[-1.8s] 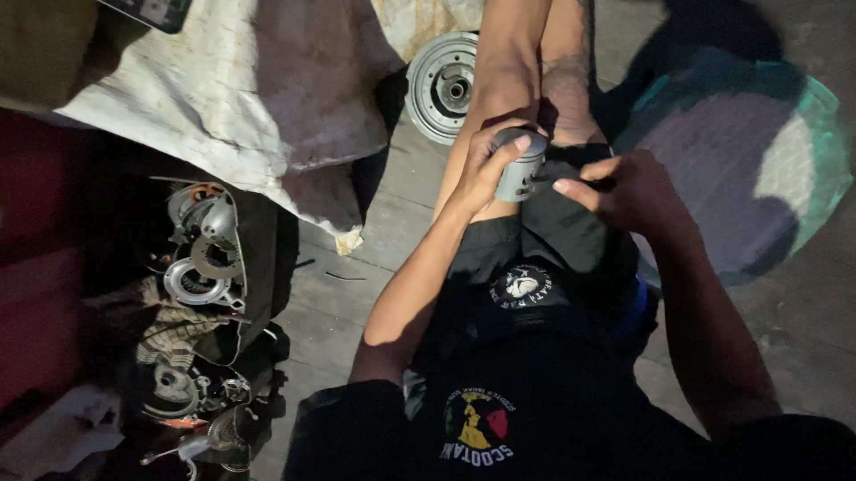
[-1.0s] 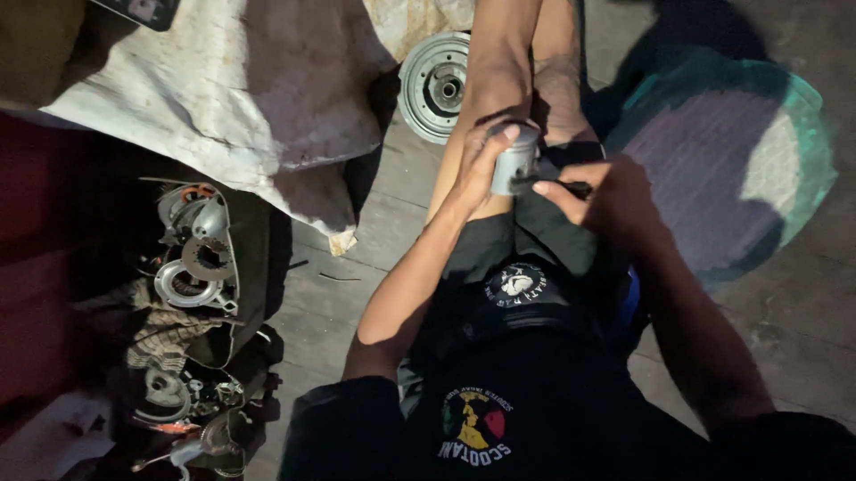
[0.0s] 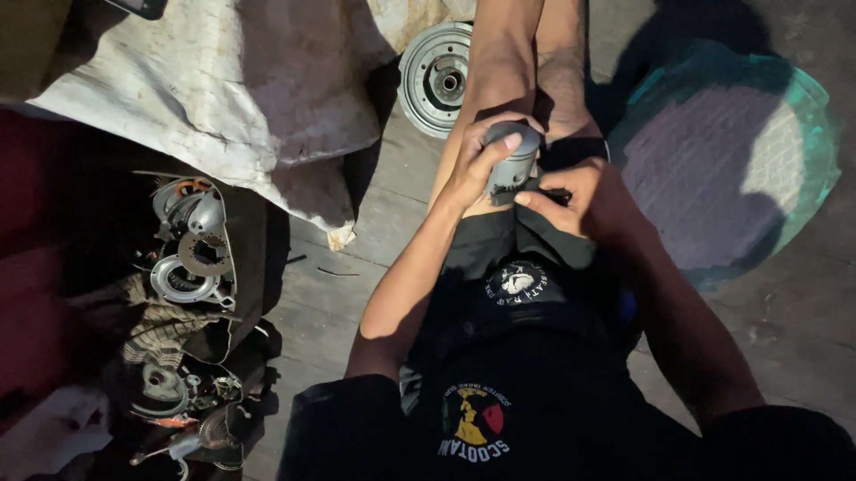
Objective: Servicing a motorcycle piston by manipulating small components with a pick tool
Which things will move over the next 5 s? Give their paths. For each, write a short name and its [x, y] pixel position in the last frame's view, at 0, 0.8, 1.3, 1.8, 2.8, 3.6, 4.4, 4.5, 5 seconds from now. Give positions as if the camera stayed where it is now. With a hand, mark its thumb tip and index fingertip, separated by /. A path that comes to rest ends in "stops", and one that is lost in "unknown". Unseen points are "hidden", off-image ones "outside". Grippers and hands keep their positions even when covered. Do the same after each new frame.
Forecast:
small black brush: [534, 194] [534, 193] [566, 178] [574, 161] [557, 144] [546, 156] [557, 153] [548, 162] [544, 179]
left hand: [528, 145]/[544, 129] [547, 142]/[550, 124] [533, 134]/[542, 116] [502, 117]/[514, 101] [507, 121]/[515, 103] [502, 116]/[510, 101] [514, 108]/[524, 111] [517, 107]/[527, 112] [504, 107]/[510, 110]
right hand: [526, 199]/[557, 210] [519, 195]/[541, 205] [558, 184]/[583, 191] [569, 170]/[590, 213] [546, 143]/[556, 192] [538, 156]/[537, 184] [548, 153]/[561, 195] [535, 169]/[542, 194] [532, 179]/[557, 216]

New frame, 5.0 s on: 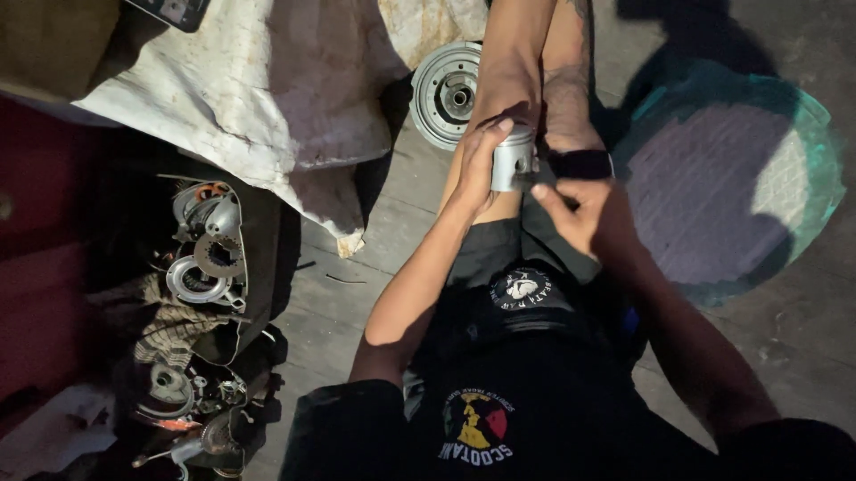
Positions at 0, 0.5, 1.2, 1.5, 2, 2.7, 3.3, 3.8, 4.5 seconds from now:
silver piston: [512, 156] [515, 159] [517, 163] [517, 168] [527, 174] [528, 172] [526, 171] stops
small black brush: [548, 188] [547, 188] [571, 190] [558, 195] [550, 202] [563, 198] [638, 163] [557, 196] [576, 199]
left hand: [511, 120]/[516, 124] [518, 119]/[525, 117] [523, 132]/[533, 121] [530, 144]/[535, 127] [548, 158]/[553, 140] [550, 152]/[555, 137] [536, 146]/[539, 144] [526, 130]/[531, 138] [535, 147]/[547, 139]
right hand: [537, 188]/[560, 224] [536, 191]/[552, 221] [560, 186]/[582, 208] [551, 195]/[580, 219] [540, 206]/[575, 221] [557, 203]/[585, 218] [629, 158]/[651, 192] [547, 199]/[567, 210] [567, 199]/[583, 210]

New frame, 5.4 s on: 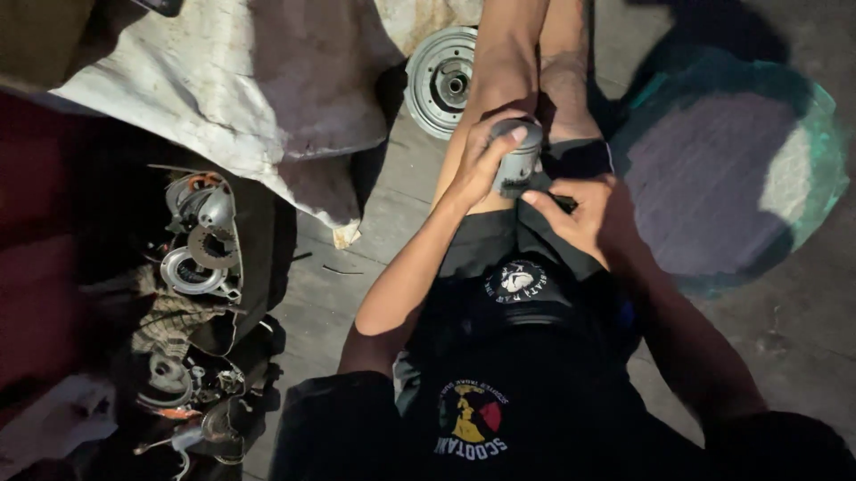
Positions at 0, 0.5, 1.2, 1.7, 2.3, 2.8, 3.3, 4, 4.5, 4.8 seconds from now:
silver piston: [516, 155] [531, 158] [519, 158] [519, 158] [447, 197] [483, 201] [458, 163] [436, 183] [427, 175] [433, 170]
small black brush: [540, 192] [534, 192] [563, 171] [581, 168] [628, 144] [661, 174] [516, 180] [491, 196] [473, 175] [473, 176]
left hand: [527, 127]/[534, 112] [540, 144]/[549, 129] [529, 125]/[537, 111] [526, 128]/[539, 119] [415, 181]/[468, 154] [453, 165]/[510, 157] [432, 116]/[471, 115] [405, 141]/[447, 131] [391, 131]/[452, 139] [399, 128]/[449, 118]
right hand: [529, 194]/[546, 212] [523, 194]/[546, 216] [556, 178]/[578, 204] [567, 168]/[576, 200] [623, 142]/[613, 157] [656, 169]/[659, 180] [506, 186]/[501, 176] [483, 202]/[477, 194] [468, 177]/[470, 171] [469, 180]/[470, 177]

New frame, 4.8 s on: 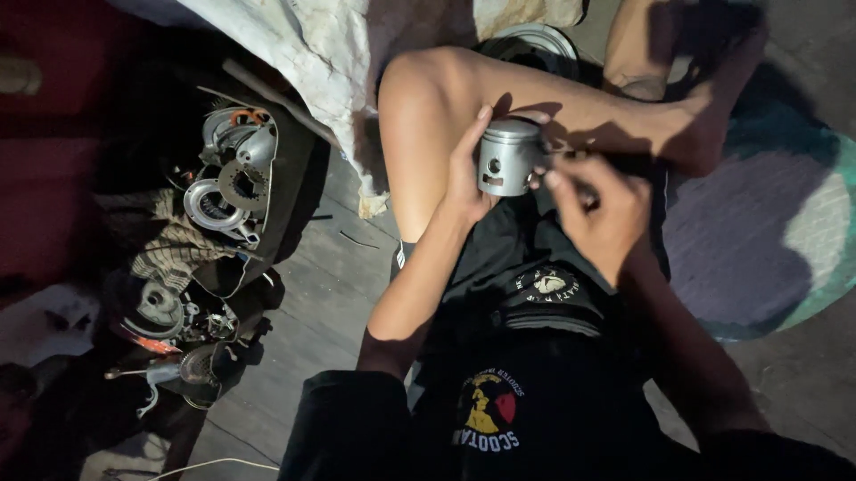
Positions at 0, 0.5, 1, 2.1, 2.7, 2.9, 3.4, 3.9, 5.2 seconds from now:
silver piston: [507, 158] [513, 160] [524, 157] [531, 154] [545, 156] [542, 162] [540, 150] [536, 150] [525, 149]
small black brush: [558, 171] [568, 169] [570, 165] [570, 177] [597, 163] [593, 167] [591, 166] [585, 168] [548, 194]
left hand: [486, 107]/[535, 110] [495, 112]/[542, 116] [525, 113]/[549, 105] [514, 107]/[554, 118] [542, 140]/[553, 96] [561, 162]/[561, 112] [566, 155]/[550, 103] [530, 126]/[554, 96] [519, 87]/[522, 100]
right hand: [552, 174]/[554, 172] [563, 174]/[562, 166] [565, 170]/[562, 161] [564, 175]/[561, 170] [593, 167]/[590, 162] [589, 169]/[586, 164] [589, 171]/[585, 166] [581, 170]/[580, 162] [538, 198]/[542, 196]

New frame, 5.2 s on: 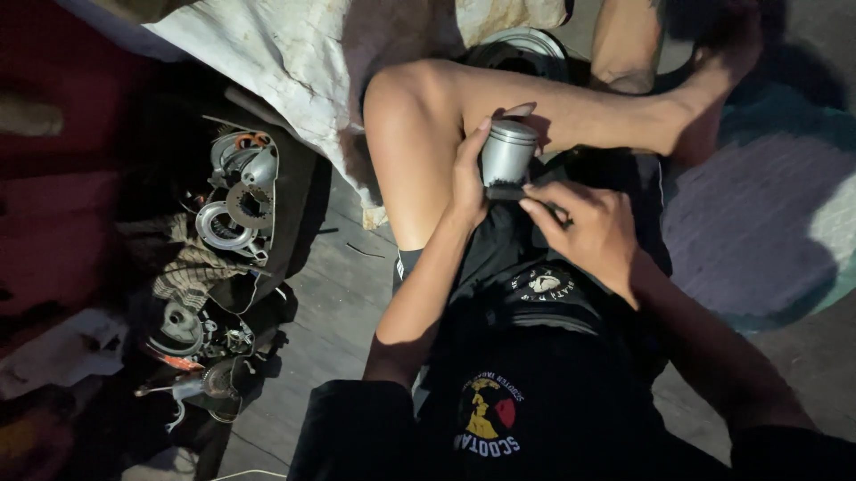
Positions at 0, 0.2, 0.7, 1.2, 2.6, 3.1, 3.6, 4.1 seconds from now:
small black brush: [531, 198] [544, 178] [554, 152] [550, 181] [532, 196] [556, 169] [558, 174] [532, 198]
left hand: [494, 96]/[502, 107] [500, 95]/[509, 104] [514, 101]/[524, 106] [496, 100]/[514, 113] [506, 101]/[517, 115] [511, 92]/[517, 110] [511, 99]/[516, 117] [509, 95]/[520, 109]
right hand: [522, 202]/[525, 200] [535, 184]/[542, 182] [547, 158]/[550, 153] [543, 187]/[545, 184] [524, 197]/[526, 193] [550, 172]/[550, 170] [548, 178]/[551, 174] [524, 203]/[524, 199]

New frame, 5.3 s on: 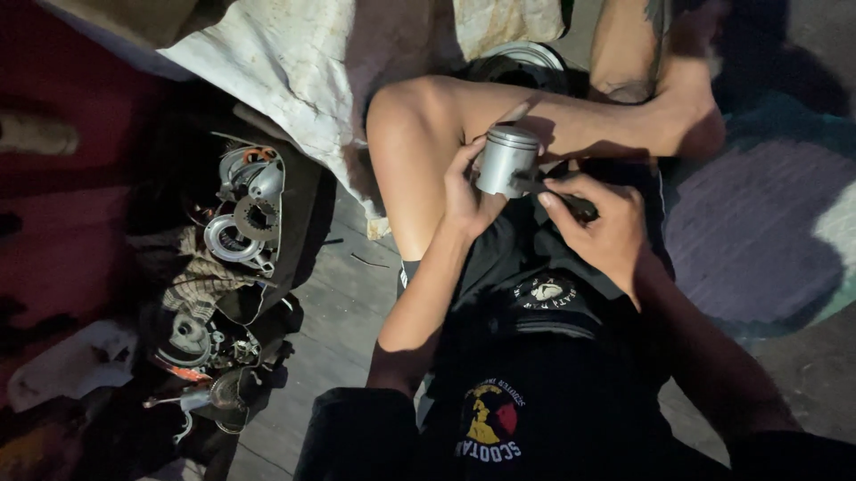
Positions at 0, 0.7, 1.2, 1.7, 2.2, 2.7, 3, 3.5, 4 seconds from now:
small black brush: [552, 192] [566, 164] [549, 184] [536, 195] [558, 167] [548, 183] [549, 182] [538, 200] [562, 174]
left hand: [490, 121]/[507, 124] [490, 123]/[520, 139] [491, 120]/[520, 135] [489, 124]/[519, 137] [497, 121]/[513, 140] [502, 122]/[513, 142] [502, 121]/[515, 141] [509, 121]/[525, 129] [515, 136]/[524, 107]
right hand: [543, 193]/[544, 187] [564, 166]/[566, 160] [542, 189]/[545, 182] [528, 197]/[528, 189] [557, 173]/[557, 167] [544, 190]/[546, 185] [542, 188]/[545, 184] [531, 204]/[534, 200] [555, 180]/[560, 174]

